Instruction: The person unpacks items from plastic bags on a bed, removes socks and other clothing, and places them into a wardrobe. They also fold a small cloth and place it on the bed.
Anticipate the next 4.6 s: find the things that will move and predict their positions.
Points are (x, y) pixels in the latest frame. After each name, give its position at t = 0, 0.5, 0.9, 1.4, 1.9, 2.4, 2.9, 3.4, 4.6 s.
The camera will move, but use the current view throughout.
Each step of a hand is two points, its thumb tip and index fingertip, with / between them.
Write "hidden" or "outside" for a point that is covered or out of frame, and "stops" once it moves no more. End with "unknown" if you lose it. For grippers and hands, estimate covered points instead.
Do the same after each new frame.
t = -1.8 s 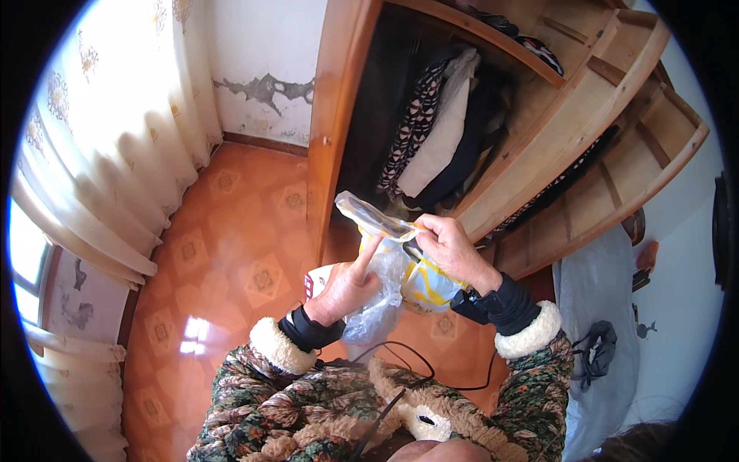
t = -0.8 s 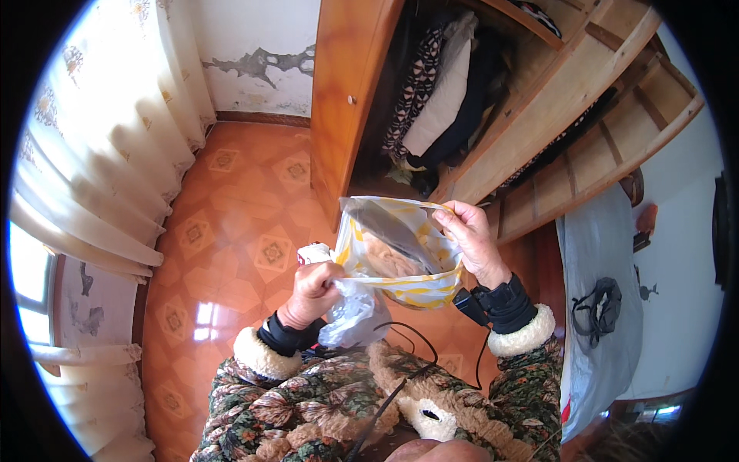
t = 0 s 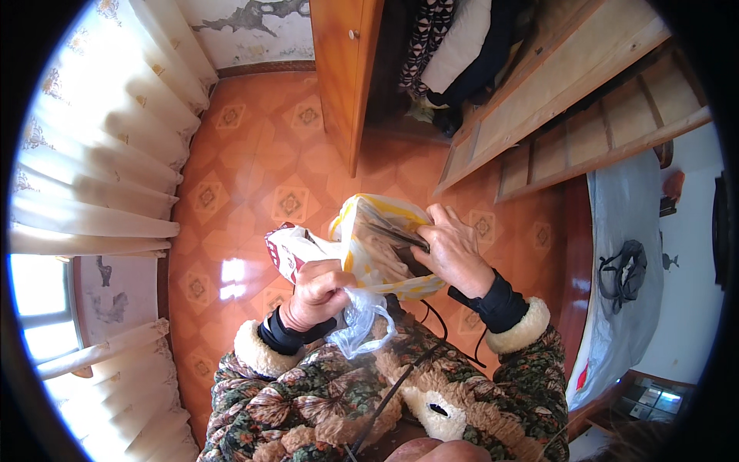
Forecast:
yellow and white plastic bag: (381, 248) (377, 254) (368, 262) (362, 268) (374, 261) (405, 251) (540, 297) (570, 319) hidden
white plastic bag with red print: (296, 248) (270, 254) (268, 256) (277, 250) (282, 256) (343, 248) (617, 283) (645, 270) (654, 312)
translucent plastic bag with packaged clothing: (363, 321) (324, 325) (320, 331) (316, 327) (325, 319) (386, 301) (595, 311) (635, 281) (645, 321)
dark sock pack with red and white label: hidden hidden (407, 243) (430, 228) (449, 231) (522, 231) (636, 304) (643, 324) (650, 334)
dark sock pack with blue sticker: (395, 234) (399, 227) (476, 261) (520, 255) (524, 230) (567, 240) (638, 315) (643, 342) (650, 343)
left hand: (345, 288)/(352, 285) (308, 294)/(310, 290) (298, 299)/(301, 297) (298, 294)/(301, 291) (311, 284)/(314, 286) (381, 269)/(392, 267) (605, 293)/(609, 296) (642, 263)/(645, 264) (650, 310)/(650, 310)
right hand: (420, 249)/(427, 236) (411, 250)/(407, 240) (434, 266)/(430, 255) (450, 266)/(447, 237) (469, 263)/(461, 250) (538, 261)/(530, 244) (637, 318)/(634, 308) (645, 334)/(643, 329) (650, 340)/(646, 341)

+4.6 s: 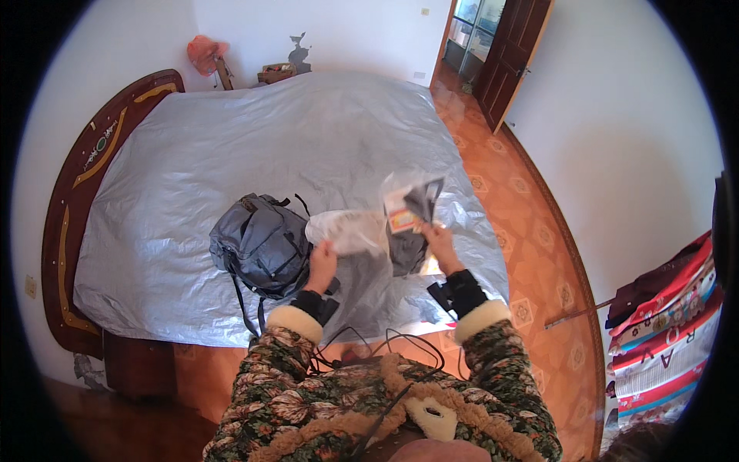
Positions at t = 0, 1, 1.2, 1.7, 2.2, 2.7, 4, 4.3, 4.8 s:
white plastic bag with red print: (337, 229) hidden hidden (358, 250) stops
translucent plastic bag with packaged clothing: (364, 266) hidden hidden (429, 314) hidden hidden hidden hidden hidden
dark sock pack with red and white label: (404, 225) (415, 239) (412, 255) (416, 350) (464, 446) outside outside outside outside
dark sock pack with blue sticker: (430, 196) (428, 198) (419, 208) (436, 270) (432, 298) stops
left hand: (332, 248)/(333, 245) (427, 277)/(406, 268) (419, 295)/(404, 286) (431, 394)/(421, 386) outside/(439, 461) outside outside outside outside
right hand: (421, 226)/(423, 238) (444, 214)/(435, 220) (440, 215)/(430, 227) (446, 265)/(432, 258) (477, 445)/(463, 438) outside outside outside outside

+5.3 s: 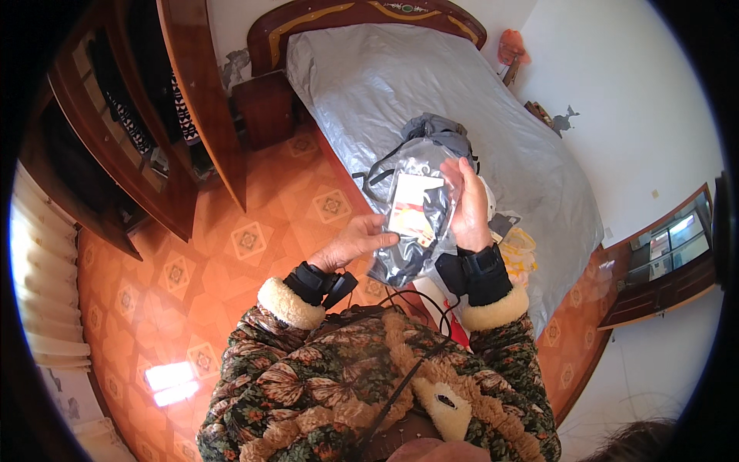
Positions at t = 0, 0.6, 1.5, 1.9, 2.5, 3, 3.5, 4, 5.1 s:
dark sock pack with red and white label: (413, 215) (349, 172) (349, 179) (345, 179) (355, 193) (373, 198) (368, 196) (363, 199) (361, 199)
left hand: (397, 236)/(403, 220) (348, 198)/(349, 181) (346, 199)/(357, 184) (348, 203)/(358, 186) (315, 194)/(336, 178) (319, 194)/(336, 176) (312, 193)/(329, 177) (315, 195)/(331, 181) (307, 194)/(324, 179)
right hand: (465, 160)/(450, 161) (410, 243)/(407, 239) (415, 233)/(422, 209) (424, 234)/(415, 233) (434, 236)/(420, 227) (466, 241)/(454, 224) (433, 232)/(435, 222) (445, 226)/(443, 214) (444, 229)/(447, 217)

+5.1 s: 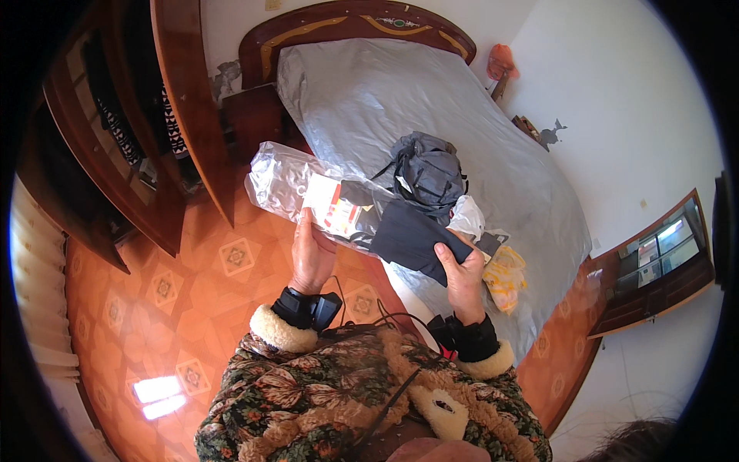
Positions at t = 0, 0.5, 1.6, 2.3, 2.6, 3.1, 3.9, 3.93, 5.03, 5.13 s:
dark sock pack with red and white label: (358, 216) (363, 214) (375, 209) (436, 203) (465, 195) (494, 204) (509, 211) (510, 211) (497, 218) (493, 219)
left hand: (304, 211)/(320, 196) (328, 214)/(345, 199) (378, 221)/(382, 211) (446, 217)/(448, 216) (475, 216)/(476, 213) (507, 218)/(503, 218) (515, 221)/(511, 231) (516, 223)/(511, 233) (491, 205)/(490, 204) (489, 204)/(491, 199)
right hand: (438, 244)/(440, 233) (415, 256)/(411, 244) (441, 252)/(424, 242) (472, 237)/(465, 221) (496, 231)/(494, 216) (514, 235)/(511, 226) (515, 233)/(511, 231) (513, 234)/(511, 232) (498, 227)/(500, 230) (495, 228)/(497, 231)

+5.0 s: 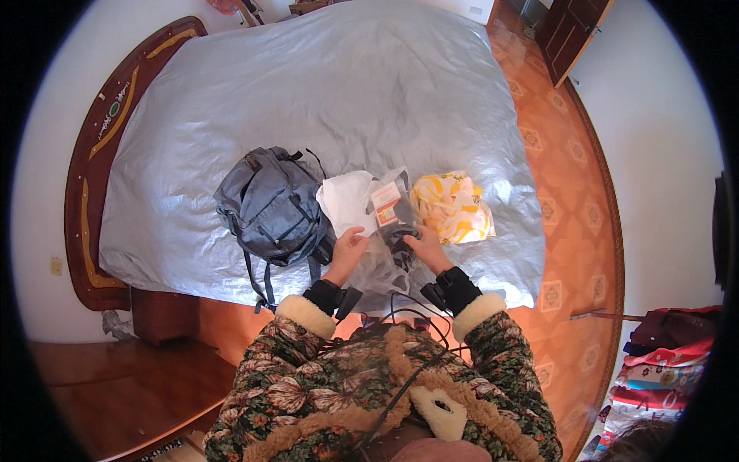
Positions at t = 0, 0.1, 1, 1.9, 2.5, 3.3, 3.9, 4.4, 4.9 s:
white plastic bag with red print: (345, 199) (345, 199) (348, 185) (356, 196) (375, 198) (361, 208) (358, 228) (370, 224) (377, 243)
translucent plastic bag with packaged clothing: (375, 263) (375, 263) (375, 263) (375, 263) (370, 241) (396, 246) (460, 235) (481, 217) (491, 225)
dark sock pack with red and white label: (393, 217) (390, 218) (494, 249) (466, 211) (492, 214) stops
dark sock pack with blue sticker: hidden hidden (488, 248) (471, 199) (451, 239) stops
left hand: (369, 239)/(367, 229) (365, 238)/(360, 221) (375, 207)/(373, 204) (348, 179)/(352, 177) (369, 189)/(374, 186) (360, 208)/(363, 204) (341, 204)/(344, 200) (350, 188)/(352, 185) (355, 205)/(358, 200)
right hand: (406, 237)/(410, 227) (403, 237)/(409, 227) (471, 276)/(467, 260) (466, 223)/(483, 215) (379, 262)/(390, 227) (409, 258)/(405, 238) (513, 251)/(508, 244) (508, 241)/(505, 235) (503, 255)/(501, 250)

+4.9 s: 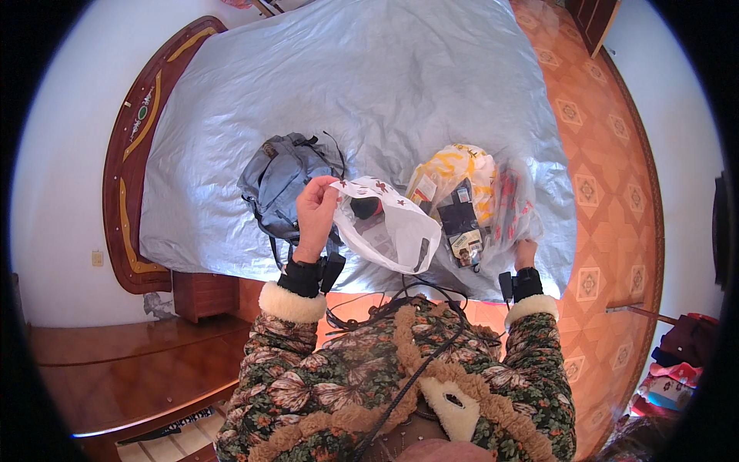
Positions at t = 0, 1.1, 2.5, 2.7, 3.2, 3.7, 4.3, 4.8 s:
white plastic bag with red print: (387, 223) (381, 242) (384, 251) (383, 249) (375, 248) (365, 241) (320, 247) (274, 275)
translucent plastic bag with packaged clothing: (514, 206) (518, 206) (550, 222) (552, 224) (559, 227) (545, 234) (537, 237) (537, 237)
left hand: (335, 187)/(338, 181) (334, 195)/(336, 188) (333, 196)/(336, 191) (331, 196)/(333, 192) (324, 195)/(327, 192) (307, 192)/(310, 188) (255, 213)/(256, 208) (215, 251)/(216, 247)
right hand: (518, 237)/(517, 232) (522, 227)/(532, 212) (545, 234)/(553, 221) (549, 242)/(554, 232) (548, 250)/(552, 242) (531, 272)/(531, 261) (477, 245)/(490, 233) (441, 258)/(438, 254)

